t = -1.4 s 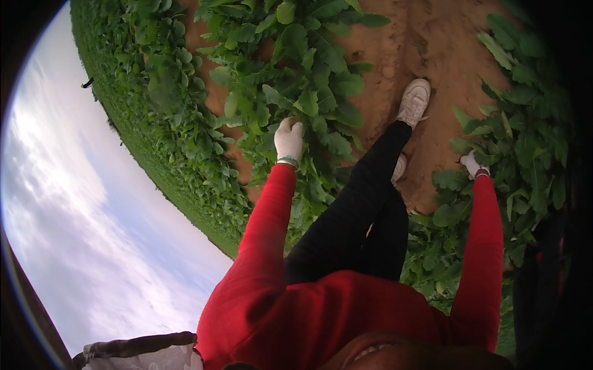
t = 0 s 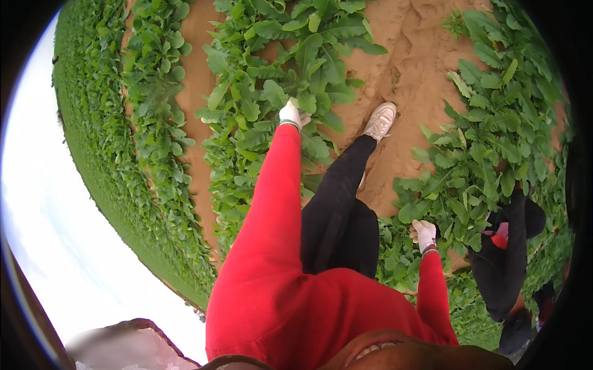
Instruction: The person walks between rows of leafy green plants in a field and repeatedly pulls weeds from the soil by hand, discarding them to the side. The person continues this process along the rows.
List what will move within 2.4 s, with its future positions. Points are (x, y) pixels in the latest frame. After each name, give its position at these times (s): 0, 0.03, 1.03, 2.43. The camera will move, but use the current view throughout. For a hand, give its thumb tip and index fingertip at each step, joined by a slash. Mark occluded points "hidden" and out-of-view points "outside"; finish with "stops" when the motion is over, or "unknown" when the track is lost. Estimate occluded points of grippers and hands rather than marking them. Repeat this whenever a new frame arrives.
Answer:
left hand: (291, 99)/(299, 100) (293, 98)/(300, 99) (300, 102)/(304, 102) (328, 148)/(329, 140)
right hand: (416, 220)/(413, 226) (415, 219)/(412, 225) (406, 219)/(404, 224) (414, 237)/(409, 241)

